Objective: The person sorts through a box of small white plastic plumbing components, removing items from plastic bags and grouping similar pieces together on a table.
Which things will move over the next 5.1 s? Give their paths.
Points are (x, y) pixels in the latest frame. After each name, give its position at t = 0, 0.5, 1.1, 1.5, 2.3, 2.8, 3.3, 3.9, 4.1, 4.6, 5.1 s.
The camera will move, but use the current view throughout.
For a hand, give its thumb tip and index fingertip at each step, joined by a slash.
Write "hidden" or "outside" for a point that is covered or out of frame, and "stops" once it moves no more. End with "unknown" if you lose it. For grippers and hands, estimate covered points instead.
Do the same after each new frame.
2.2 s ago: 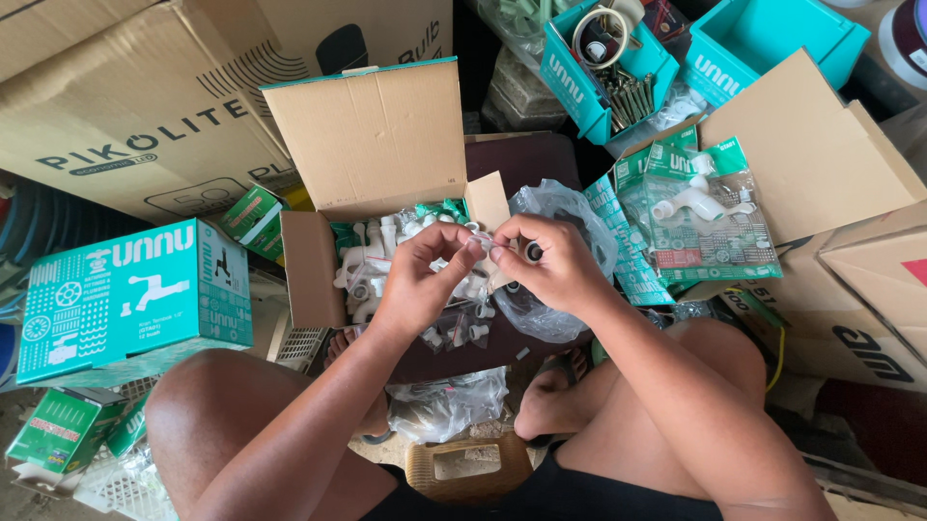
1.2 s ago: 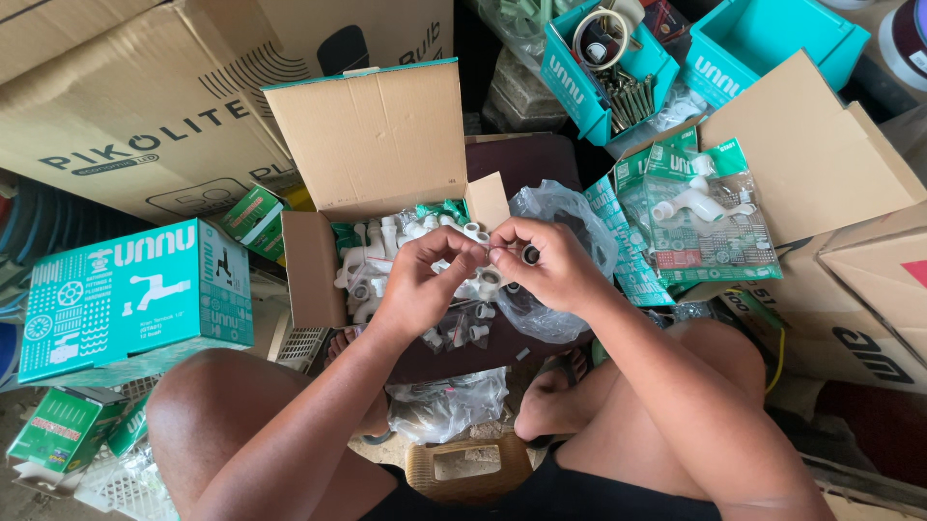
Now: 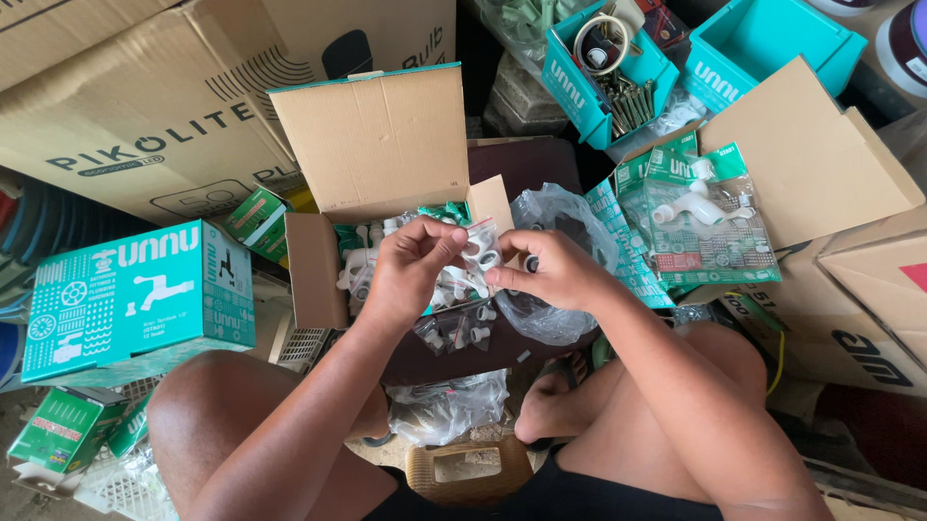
small clear zip bag: (479, 243) (470, 239) (393, 227) (437, 229) (455, 236) (464, 236) (484, 232) (474, 215) (475, 213) (473, 234) (476, 236)
left hand: (468, 231)/(467, 236) (442, 215)/(440, 220) (376, 199)/(388, 205) (425, 212)/(434, 217) (453, 218)/(462, 226) (465, 230)/(468, 231) (480, 232)/(480, 238) (485, 245)/(484, 254) (480, 250)/(479, 255) (472, 226)/(465, 232) (489, 238)/(473, 230)
right hand: (488, 274)/(491, 269) (490, 262)/(494, 261) (462, 285)/(458, 252) (566, 227)/(568, 221) (555, 276)/(564, 276) (542, 245)/(541, 241) (508, 235)/(504, 233) (508, 232)/(500, 220) (510, 232)/(502, 218) (487, 254)/(483, 249) (488, 253)/(489, 256)

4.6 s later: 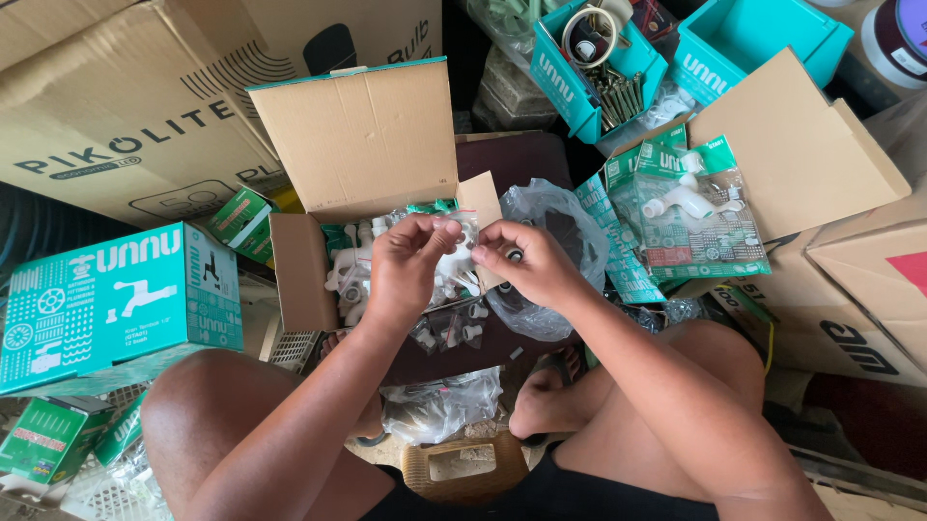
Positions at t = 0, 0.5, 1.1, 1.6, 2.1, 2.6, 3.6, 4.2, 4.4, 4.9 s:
small clear zip bag: (461, 232) (464, 234) (468, 241) (474, 246) stops
small white threaded fitting: hidden hidden (517, 221) (501, 233) (495, 239) (486, 246) (480, 251) stops
left hand: (459, 224)/(453, 231) (477, 236)/(461, 228) (472, 251)/(453, 235) (469, 248)/(469, 248) (473, 246)/(474, 245) (488, 265)/(475, 255) (482, 252)/(480, 254) (484, 250)/(488, 247) (487, 253)/(487, 244) (481, 267)/(478, 245)
right hand: (475, 252)/(471, 247) (476, 251)/(477, 254) (513, 224)/(497, 212) (514, 234)/(501, 217) (507, 241)/(496, 223) (497, 256)/(489, 231) (495, 256)/(492, 246) (484, 270)/(481, 261) (474, 282)/(477, 268) (495, 259)/(495, 252)

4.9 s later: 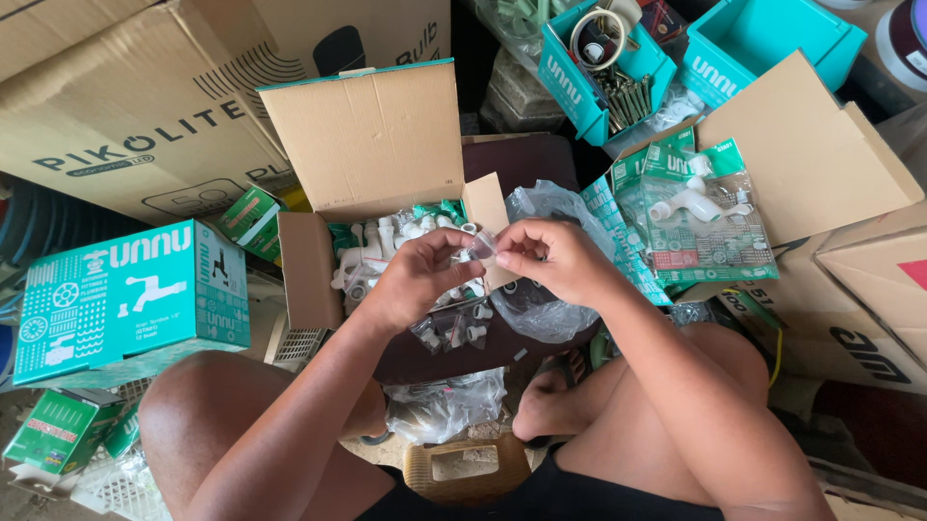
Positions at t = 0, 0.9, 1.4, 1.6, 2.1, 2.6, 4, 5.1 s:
small clear zip bag: (484, 249) (488, 255) (493, 254) (493, 258) (492, 261) (495, 266) (492, 269) (493, 262)
small white threaded fitting: (485, 255) (487, 264) (492, 261) (492, 265) (492, 268) (497, 272) (492, 276) (492, 267)
left hand: (486, 268)/(483, 246) (479, 246)/(477, 244) (480, 243)/(476, 241) (482, 250)/(478, 246) (479, 252)/(477, 248) stops
right hand: (501, 260)/(501, 253) (510, 247)/(506, 247) (515, 242)/(511, 240) (514, 248)/(510, 246) (505, 249)/(503, 249) (503, 255)/(499, 254) (507, 254)/(505, 256) (513, 248)/(514, 247)

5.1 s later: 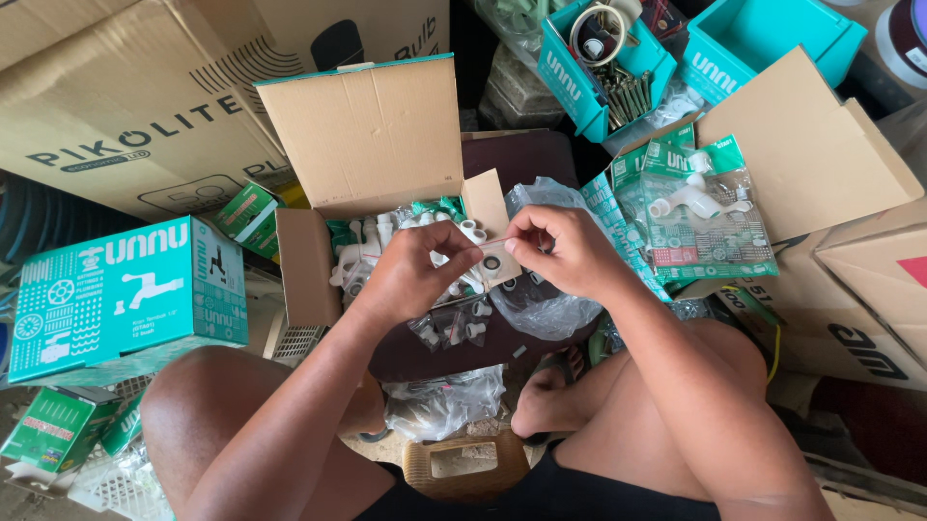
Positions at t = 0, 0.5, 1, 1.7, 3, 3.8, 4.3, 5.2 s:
small clear zip bag: (492, 258) (404, 254) hidden hidden hidden hidden hidden hidden
white plastic faucet with long stem: hidden hidden hidden hidden (354, 210) (394, 215) (379, 213) (428, 217)
left hand: (476, 255)/(475, 253) (403, 236)/(401, 229) (365, 268)/(367, 273) (375, 267)/(371, 245) (351, 246)/(339, 217) (387, 250)/(395, 227) (380, 217)/(386, 225) (427, 218)/(438, 221)
right hand: (513, 244)/(513, 243) (519, 221)/(517, 218) (516, 227)/(515, 222) (461, 265)/(453, 240) (530, 216)/(533, 208) (520, 259)/(522, 255) (525, 253)/(526, 247) (538, 231)/(534, 231)

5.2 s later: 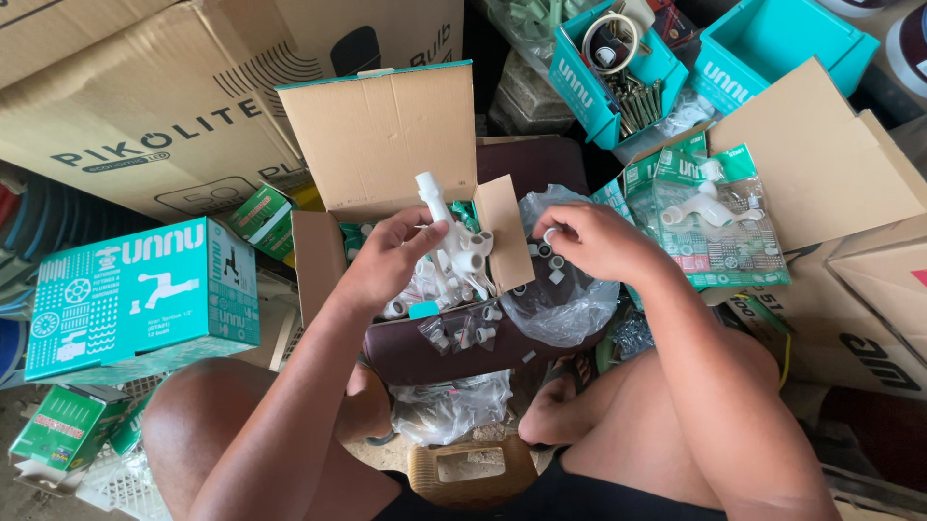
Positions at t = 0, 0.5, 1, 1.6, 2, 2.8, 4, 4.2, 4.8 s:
white plastic faucet with long stem: (445, 221) (448, 226) (454, 243) (462, 248) (462, 248) (462, 248) hidden hidden hidden
small white faucet nozzle ring: (552, 236) (503, 237) (507, 251) (550, 224) hidden hidden (499, 236) (501, 224) (484, 227)
white plastic faucet with lever handle: (704, 207) (704, 207) (704, 207) (704, 207) (713, 204) (617, 159) (452, 249) (450, 237) (435, 232)
left hand: (444, 223)/(454, 226) (451, 222)/(450, 237) (433, 225)/(439, 219) (443, 221)/(448, 216) (447, 217)/(455, 213) (459, 229)/(464, 219) (473, 256)/(471, 236) (470, 249)/(468, 224) (461, 246)/(460, 215)
right hand: (552, 237)/(547, 237) (486, 256)/(488, 232) (494, 269)/(496, 248) (543, 235)/(534, 226) (658, 203)/(695, 217) (635, 199)/(631, 197) (487, 243)/(483, 221) (488, 234)/(491, 205) (483, 221)/(480, 235)

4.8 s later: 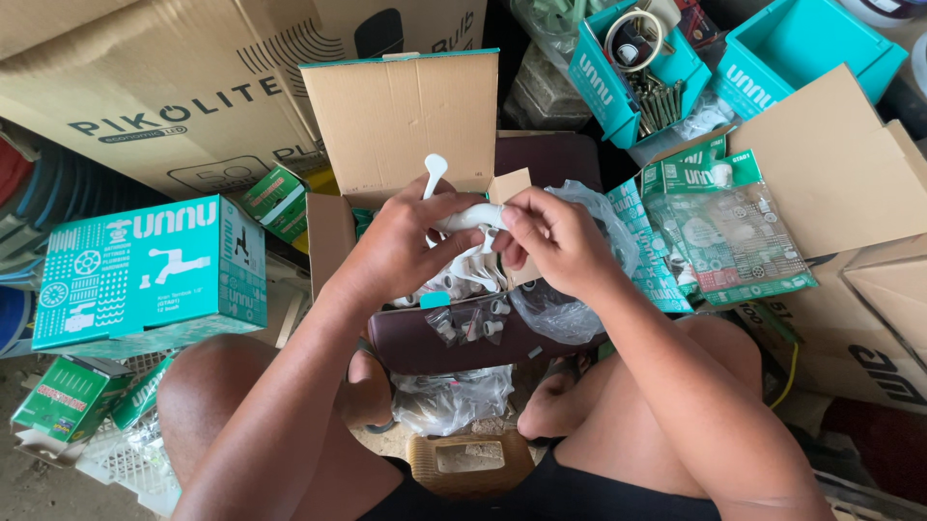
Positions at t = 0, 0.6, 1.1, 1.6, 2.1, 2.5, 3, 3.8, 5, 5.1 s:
left hand: (482, 235)/(482, 204) (475, 229)/(476, 198) (479, 241)/(475, 209) (481, 238)/(479, 207) (475, 233)/(471, 205) (479, 236)/(473, 208) (479, 241)/(483, 215) (480, 240)/(478, 211) (381, 254)/(384, 247) (387, 272)/(390, 256)
right hand: (504, 211)/(500, 226) (499, 218)/(498, 212) (511, 198)/(504, 212) (516, 194)/(499, 249) (501, 225)/(502, 206) (507, 207)/(507, 232) (519, 192)/(510, 233) (496, 241)/(505, 206) (488, 210)/(510, 228) (480, 215)/(505, 231)

